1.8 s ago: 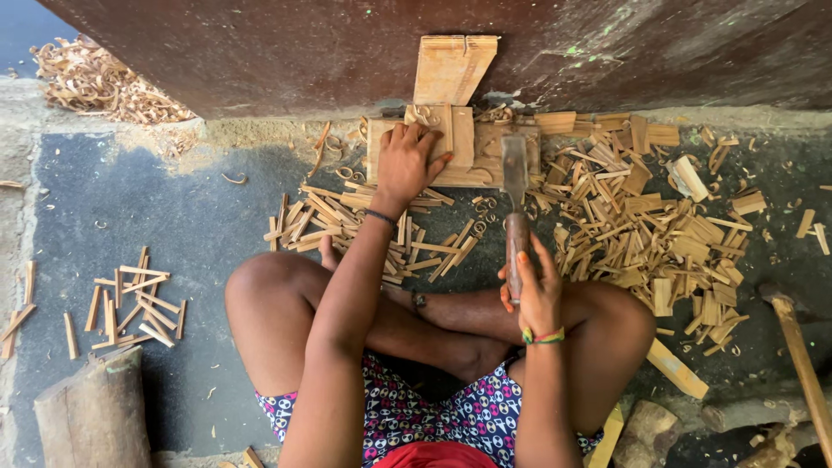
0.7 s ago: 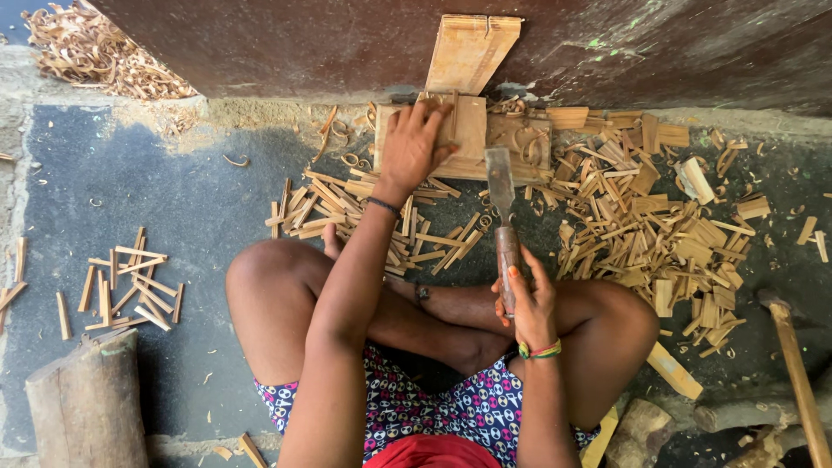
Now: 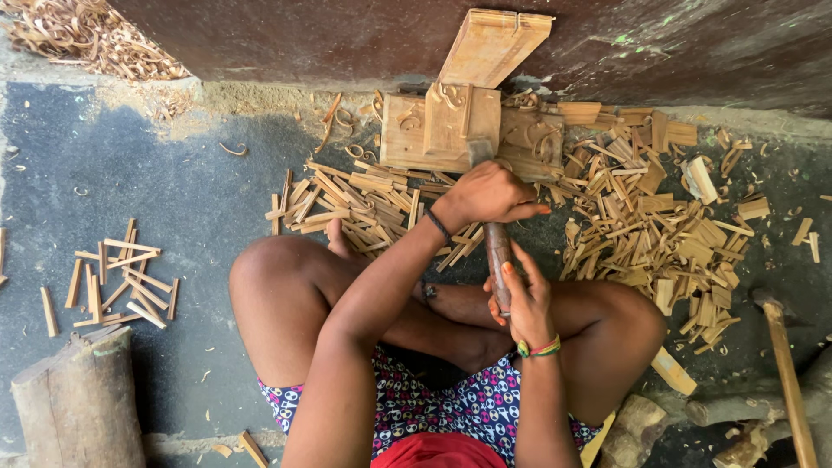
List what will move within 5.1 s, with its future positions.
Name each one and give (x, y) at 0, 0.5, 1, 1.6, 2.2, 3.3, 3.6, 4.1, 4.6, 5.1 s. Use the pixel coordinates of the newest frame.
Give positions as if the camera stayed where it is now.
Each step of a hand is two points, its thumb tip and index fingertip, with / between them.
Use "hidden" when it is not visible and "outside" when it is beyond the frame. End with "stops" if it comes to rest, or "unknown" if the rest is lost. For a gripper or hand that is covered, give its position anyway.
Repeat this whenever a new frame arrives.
wide chisel with wooden handle: (494, 225) (491, 222) (484, 216) (479, 184) (474, 168) (537, 212) (538, 208) (522, 217) (499, 223) (495, 216)
left hand: (544, 213)/(516, 206) (538, 205)/(511, 201) (539, 202)/(504, 196) (532, 174)/(504, 165) (534, 139)/(510, 136) (485, 147)/(467, 99) (477, 137)/(462, 96) (530, 174)/(521, 145) (547, 203)/(527, 199) (537, 189)/(514, 190)
right hand: (505, 266)/(504, 241) (503, 262)/(501, 238) (493, 251)/(492, 233) (482, 218)/(483, 207) (484, 196)/(478, 182) (537, 250)/(545, 226) (539, 250)/(547, 226) (528, 260)/(532, 234) (513, 263)/(509, 239) (509, 255)/(506, 234)

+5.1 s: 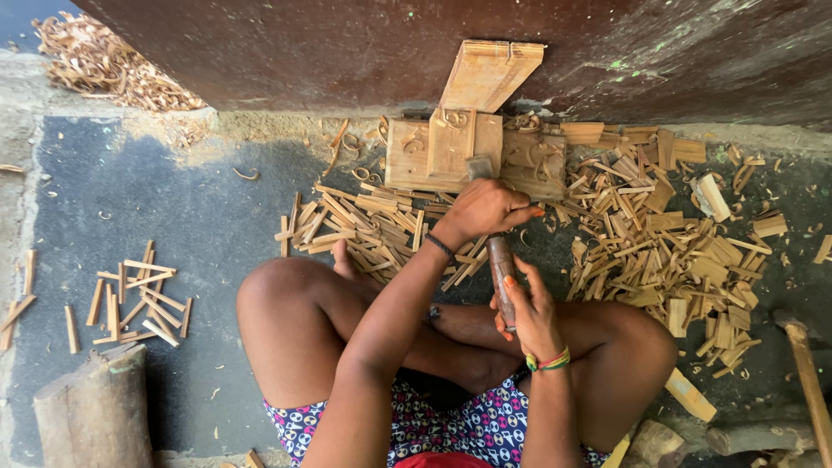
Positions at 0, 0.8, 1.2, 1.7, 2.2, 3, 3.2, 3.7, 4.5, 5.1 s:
wide chisel with wooden handle: (495, 241) (488, 214) (482, 191) (487, 193) (571, 230) (542, 242) (541, 240) (519, 242) (493, 236) (479, 229)
left hand: (536, 214)/(514, 216) (528, 196)/(512, 195) (526, 169)/(511, 171) (521, 169)/(500, 161) (462, 173)/(448, 148) (478, 174)/(466, 146) (476, 167)/(461, 146) (490, 170)/(472, 123) (532, 214)/(515, 214) (523, 208)/(505, 207)
right hand: (509, 279)/(506, 258) (491, 251)/(492, 236) (486, 225)/(489, 213) (495, 223)/(489, 219) (561, 266)/(565, 257) (533, 281)/(540, 269) (534, 281)/(540, 270) (518, 284)/(523, 270) (506, 276)/(500, 268) (483, 265)/(483, 261)

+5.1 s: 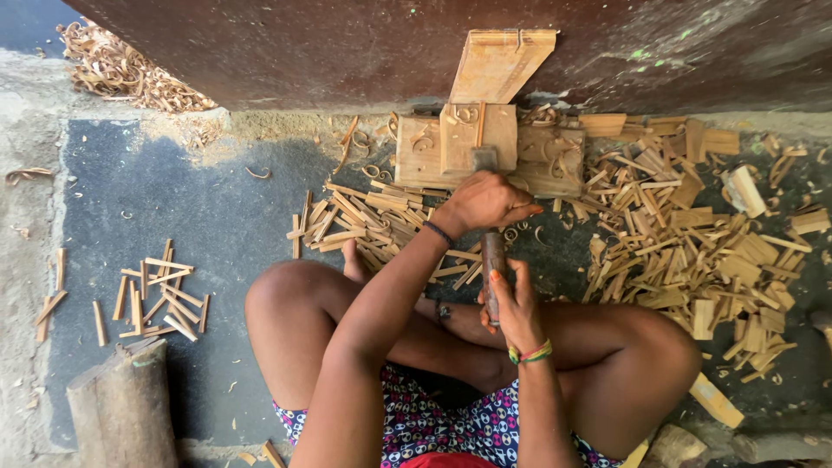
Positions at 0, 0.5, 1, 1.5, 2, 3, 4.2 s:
wide chisel with wooden handle: (491, 234) (492, 207) (492, 194) (519, 233) (516, 243) (511, 237) (494, 193)
left hand: (537, 213)/(518, 211) (537, 181)/(510, 185) (542, 169)/(521, 168) (567, 217)/(556, 209) (562, 227)/(549, 221) (554, 219)/(530, 218) (543, 167)/(529, 167)
right hand: (495, 271)/(495, 266) (493, 242)/(495, 241) (492, 228)/(493, 223) (527, 272)/(525, 260) (528, 281)/(524, 274) (512, 276)/(513, 274) (498, 228)/(495, 231)

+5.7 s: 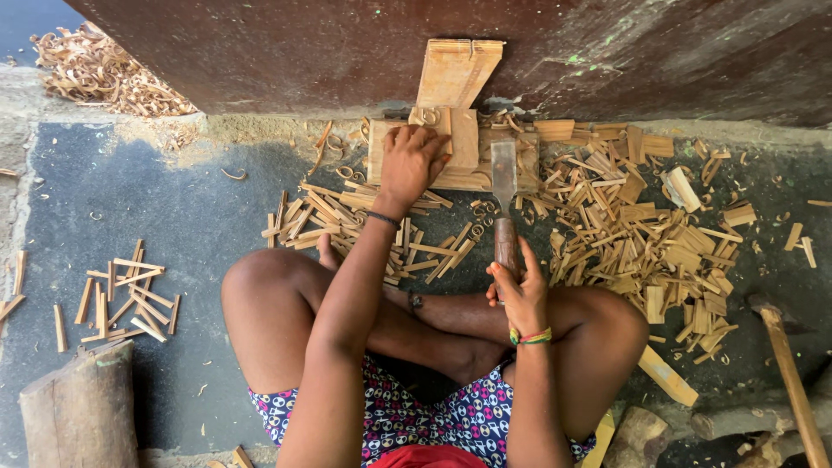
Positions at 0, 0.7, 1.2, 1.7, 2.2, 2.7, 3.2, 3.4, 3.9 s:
wide chisel with wooden handle: (504, 222) (495, 225) (472, 225) (470, 223) (464, 222) (460, 208) (459, 188) (461, 178) (469, 182)
left hand: (449, 158)/(447, 138) (454, 160)/(435, 119) (517, 205)/(498, 198) (508, 195)/(488, 199) (506, 197)/(480, 202) (505, 183)/(484, 188) (503, 164)/(489, 167) (508, 156)/(491, 162) (494, 150)/(478, 141)
right hand: (495, 267)/(516, 236) (493, 265)/(511, 234) (482, 264)/(487, 236) (480, 262)/(486, 234) (468, 256)/(477, 228) (464, 243)/(475, 216) (462, 220)/(474, 193) (461, 212)/(474, 185) (474, 218)/(482, 193)

